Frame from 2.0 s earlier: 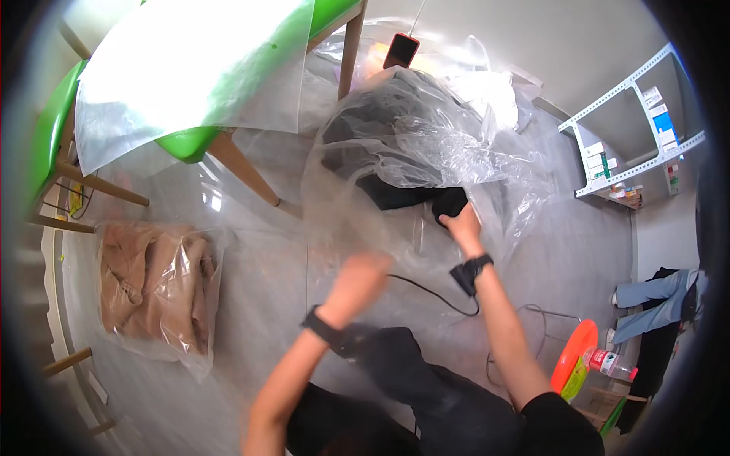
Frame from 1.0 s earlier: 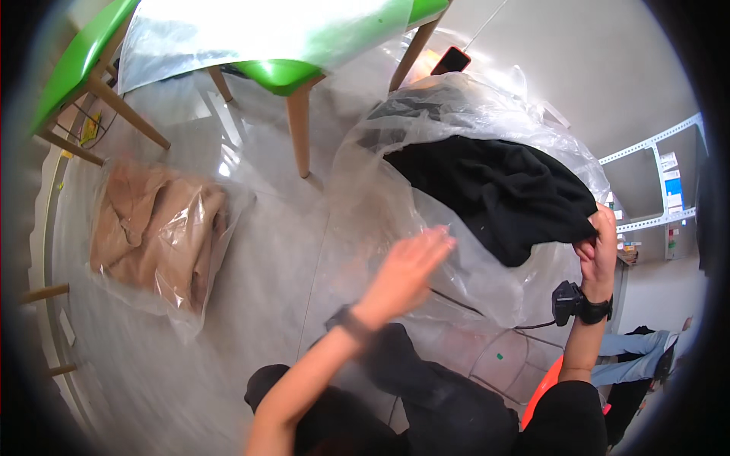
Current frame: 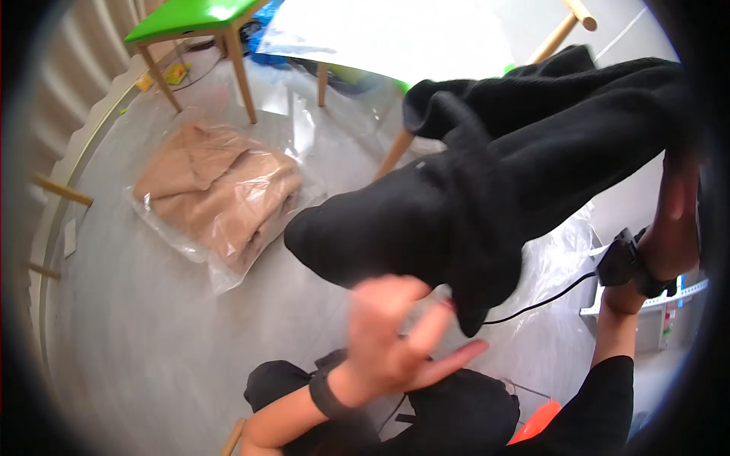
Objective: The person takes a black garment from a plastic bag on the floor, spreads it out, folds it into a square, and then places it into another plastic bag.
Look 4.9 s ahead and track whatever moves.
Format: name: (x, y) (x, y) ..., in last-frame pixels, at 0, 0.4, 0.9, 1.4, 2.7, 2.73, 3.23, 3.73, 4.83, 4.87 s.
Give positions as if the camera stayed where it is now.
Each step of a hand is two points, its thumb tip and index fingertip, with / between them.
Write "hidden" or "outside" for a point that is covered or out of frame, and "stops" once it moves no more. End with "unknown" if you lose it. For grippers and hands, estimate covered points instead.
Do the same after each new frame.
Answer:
black long-sleeved sweater: (490, 188) (312, 234) (144, 338) (210, 306) (122, 251) (104, 230) (174, 296) (275, 312) (245, 359) (246, 358)
left hand: (466, 330)/(450, 297) (149, 318)/(136, 301) unknown

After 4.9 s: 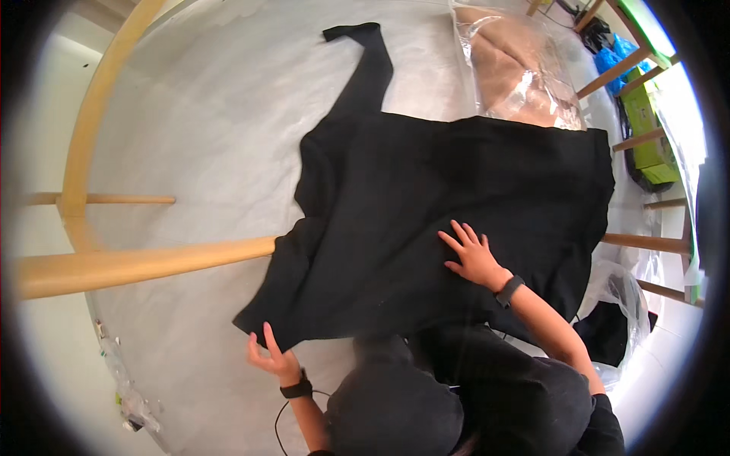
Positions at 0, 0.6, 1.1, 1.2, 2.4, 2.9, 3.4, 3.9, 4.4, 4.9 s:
black long-sleeved sweater: (436, 217) (422, 234) (425, 231) (425, 231) (403, 206) (412, 199) (381, 159) (424, 213) (427, 218) (419, 242)
left hand: (279, 333)/(270, 326) (238, 402)/(240, 399) (324, 320)/(308, 303) (326, 324)/(311, 309) (327, 204)/(316, 182) (356, 203)/(346, 179) (347, 204)/(338, 180) (335, 336)/(326, 320) (321, 298)/(309, 292) (315, 321)/(311, 310)
right hand: (451, 261)/(443, 231) (463, 262)/(452, 232) (437, 228)/(435, 218) (413, 213)/(419, 204) (366, 87)/(360, 85) (370, 63)/(367, 64) (317, 88)/(298, 80) (387, 249)/(375, 244) (340, 217)/(324, 208) (334, 192)/(330, 192)

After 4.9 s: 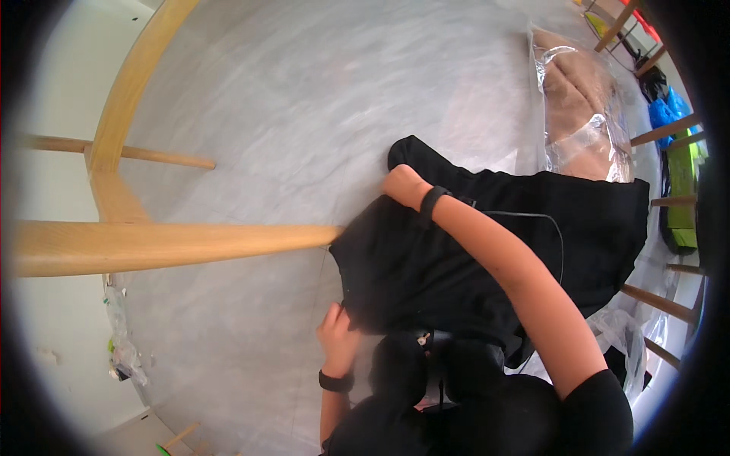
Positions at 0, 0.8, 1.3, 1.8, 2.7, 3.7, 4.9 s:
black long-sleeved sweater: (473, 260) (536, 254) (536, 244) (557, 237) (546, 319) hidden (459, 234)
left hand: (352, 318)/(351, 307) (450, 370)/(473, 335) (439, 282)/(424, 260) (477, 337)/(507, 319) (378, 329)/(383, 326) unknown
right hand: (393, 189)/(389, 187) (516, 134)/(510, 116) (549, 199)/(549, 192) (493, 319)/(496, 294) (599, 420)/(596, 400) unknown

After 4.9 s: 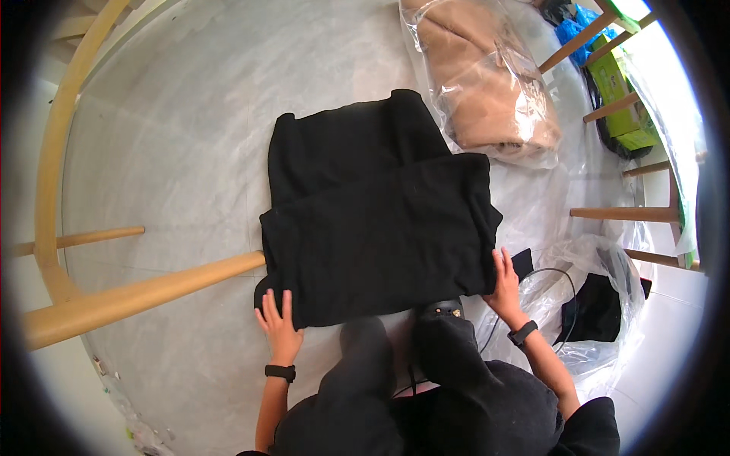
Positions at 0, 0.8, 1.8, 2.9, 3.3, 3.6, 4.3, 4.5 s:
black long-sleeved sweater: (371, 222) (384, 215) (372, 213) (371, 229) (381, 251) (376, 242) (374, 249) (374, 251)
left hand: (302, 328)/(286, 290) (251, 329)/(237, 320) (340, 297)/(351, 270) (279, 317)/(291, 299) (273, 272)/(272, 244) (341, 271)/(338, 243) (403, 293)/(415, 296) (418, 281)/(421, 280)
right hand: (486, 291)/(498, 248) (620, 238)/(623, 246) (421, 261)/(432, 259) (509, 269)/(498, 256) (490, 209)/(482, 181) (416, 246)/(406, 220) (397, 214)/(380, 184) (399, 220)/(393, 202)

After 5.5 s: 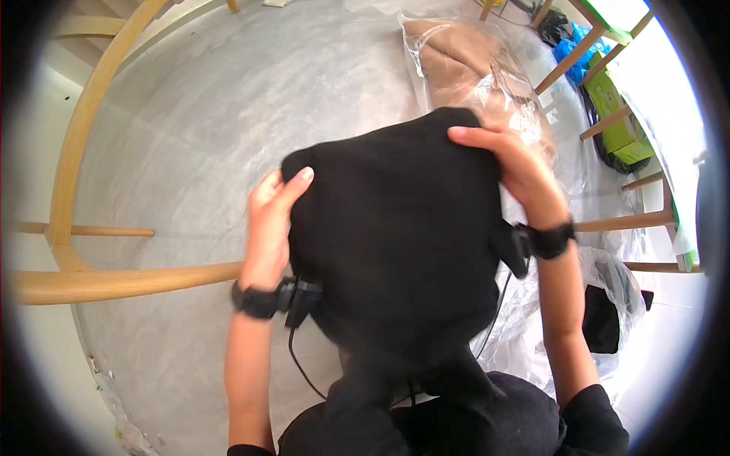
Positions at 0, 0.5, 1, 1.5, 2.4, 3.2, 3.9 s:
black long-sleeved sweater: (397, 239) (391, 202) stops
flat clear zip bag: (667, 137) (667, 137) (667, 137) (662, 150) (463, 208) (313, 161) (327, 171)
left hand: (318, 178)/(315, 168) (369, 255)/(364, 223) (369, 268)/(371, 241) (405, 279)/(406, 244) (387, 273)/(403, 251) (264, 130)/(273, 128) (339, 217)/(336, 210)
right hand: (459, 142)/(455, 140) (403, 255)/(404, 226) (678, 207)/(698, 189) (659, 245)/(663, 220) (504, 141)/(515, 117) (347, 203)/(340, 205) (348, 197)/(359, 207)

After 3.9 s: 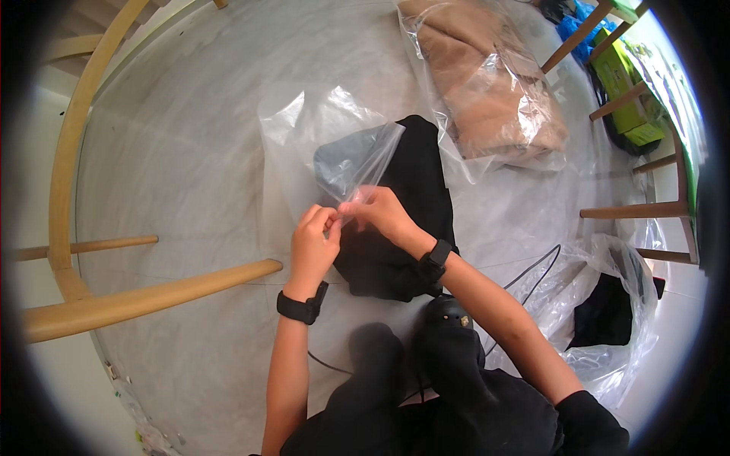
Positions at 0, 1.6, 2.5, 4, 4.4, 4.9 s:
black long-sleeved sweater: (394, 199) (400, 323) (388, 253) (380, 244) stops
flat clear zip bag: (319, 171) (301, 179) (357, 149) (367, 142) (364, 124) (332, 154)
left hand: (335, 220)/(332, 213) (344, 195)/(347, 189) (364, 217)/(386, 194) (399, 187)/(394, 187) (354, 172)/(349, 160) (286, 227)/(284, 205)
right hand: (343, 200)/(356, 209) (451, 344)/(420, 317) (408, 184)/(418, 179) (444, 187)/(442, 171) (437, 196)/(441, 185) (412, 197)/(412, 189)

